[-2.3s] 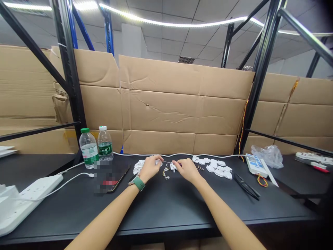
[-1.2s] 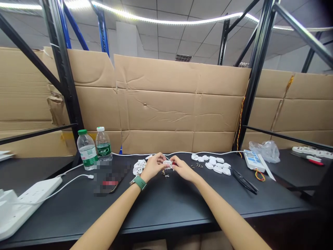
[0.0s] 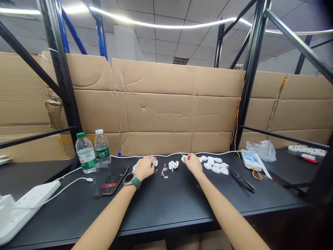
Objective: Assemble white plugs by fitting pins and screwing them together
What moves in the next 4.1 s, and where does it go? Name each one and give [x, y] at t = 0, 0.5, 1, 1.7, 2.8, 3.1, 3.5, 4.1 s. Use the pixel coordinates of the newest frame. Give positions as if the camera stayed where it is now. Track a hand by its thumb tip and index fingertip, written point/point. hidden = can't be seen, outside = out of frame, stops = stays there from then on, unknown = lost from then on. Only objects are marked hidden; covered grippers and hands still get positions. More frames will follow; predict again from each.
small purple-handled screwdriver: [184, 155] [184, 153] [183, 172] [179, 180] stops
white plug cover: [184, 158] [183, 161] hidden hidden [183, 161] [179, 160] stops
left hand: [153, 164]/[157, 160] [155, 168]/[157, 163] [155, 169]/[159, 163] [159, 167]/[158, 163] [163, 164]/[166, 161] [163, 164]/[167, 162] [163, 164]/[167, 162] [164, 170]/[169, 169]
right hand: [185, 158]/[186, 159] [188, 157]/[186, 161] [183, 165]/[183, 154] [182, 169]/[180, 160] [184, 159]/[184, 157] [181, 161]/[178, 158] [179, 163]/[177, 157] [178, 169]/[175, 166]

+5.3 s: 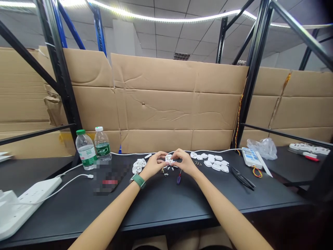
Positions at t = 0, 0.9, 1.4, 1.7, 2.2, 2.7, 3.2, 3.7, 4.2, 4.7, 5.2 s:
white plug cover: [171, 158] [178, 157] [178, 159] stops
white plug base: [169, 159] [166, 159] [165, 162] [164, 163] [161, 160] [160, 161] [161, 163] [164, 165] stops
left hand: [169, 163]/[168, 156] [168, 161]/[166, 155] [165, 163]/[169, 160] [164, 165]/[168, 162] [164, 160]/[164, 156] [164, 158]/[162, 157] [166, 163]/[166, 160] [168, 169]/[169, 160] [169, 166]/[170, 159] [167, 163]/[170, 160] [168, 161]/[170, 160]
right hand: [171, 163]/[172, 160] [180, 160]/[178, 158] [182, 159]/[180, 157] [181, 158]/[179, 158] [179, 160]/[176, 158] [176, 166]/[175, 166] [175, 168]/[173, 171] [174, 160]/[173, 162] [170, 161]/[170, 158] [169, 161]/[168, 160] [168, 161]/[168, 160]

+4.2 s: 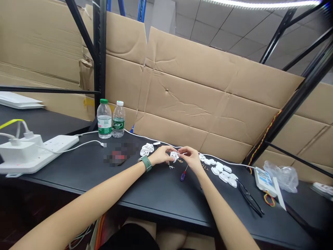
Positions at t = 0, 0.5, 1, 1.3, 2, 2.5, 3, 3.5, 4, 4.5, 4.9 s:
left hand: [176, 160]/[178, 153] [176, 156]/[178, 154] [177, 155]/[179, 155] [178, 155]/[178, 155] [174, 153]/[175, 153] [172, 152]/[173, 152] [175, 155]/[176, 155] stops
right hand: [178, 154]/[179, 152] [178, 155]/[177, 153] [177, 154]/[177, 154] [177, 155]/[176, 154] [179, 156]/[176, 156] [176, 167]/[173, 169] [179, 155]/[177, 157] stops

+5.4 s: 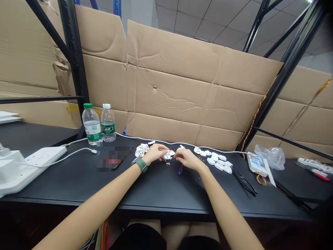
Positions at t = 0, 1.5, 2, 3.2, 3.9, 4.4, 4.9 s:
small purple-handled screwdriver: [181, 169] [182, 143] stops
right hand: [179, 159]/[175, 160] [182, 144]/[184, 139] [181, 145]/[184, 140] [182, 145]/[185, 140] [183, 145]/[183, 139] stops

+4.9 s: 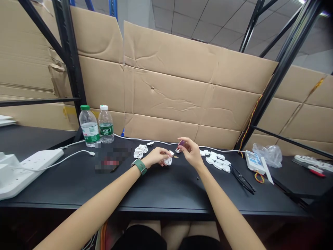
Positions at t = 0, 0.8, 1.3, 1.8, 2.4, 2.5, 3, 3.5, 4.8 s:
right hand: [180, 146]/[179, 140] [181, 145]/[181, 140] [181, 146]/[180, 140] [181, 146]/[180, 141] [180, 147]/[178, 142] [180, 147]/[178, 142] [183, 144]/[182, 139] [181, 145]/[180, 140] [179, 148]/[179, 147]

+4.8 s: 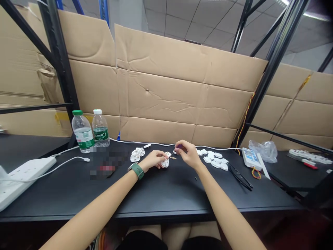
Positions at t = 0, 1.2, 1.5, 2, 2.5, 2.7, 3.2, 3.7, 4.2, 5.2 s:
white plug base: [165, 163] [166, 163] [166, 162] [166, 162] [164, 161] [163, 160] [163, 157] stops
left hand: [169, 159]/[169, 159] [169, 159]/[169, 159] [169, 159]/[170, 159] [169, 159]/[169, 159] [167, 157]/[168, 157] [167, 156]/[167, 156] [165, 152]/[166, 152] stops
right hand: [176, 149]/[176, 148] [178, 146]/[177, 146] [178, 146]/[178, 145] [176, 148]/[177, 147] [178, 148]/[177, 150] [176, 149]/[179, 152] [179, 144]/[181, 149] [180, 143]/[181, 149] stops

